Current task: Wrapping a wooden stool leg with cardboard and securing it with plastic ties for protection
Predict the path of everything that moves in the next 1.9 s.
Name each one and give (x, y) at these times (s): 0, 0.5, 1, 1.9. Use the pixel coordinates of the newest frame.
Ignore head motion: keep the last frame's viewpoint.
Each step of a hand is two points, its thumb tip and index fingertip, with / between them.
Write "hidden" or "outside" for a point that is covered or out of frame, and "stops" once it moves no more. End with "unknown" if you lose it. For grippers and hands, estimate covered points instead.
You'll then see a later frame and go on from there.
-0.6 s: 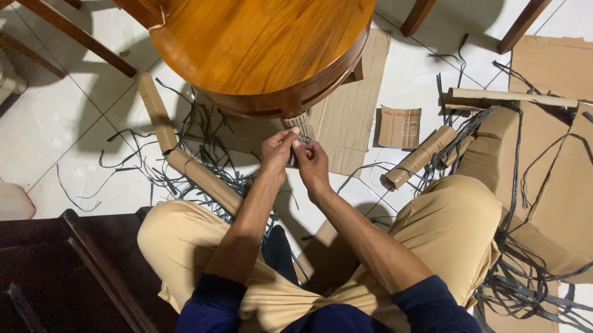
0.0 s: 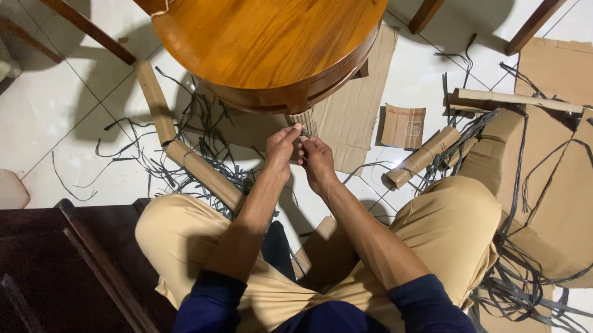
black plastic tie: (302, 141) (304, 135) (305, 134) (306, 126)
right hand: (303, 138)/(304, 143) (305, 136)/(303, 136) (309, 132)/(304, 131) (320, 120)/(315, 124)

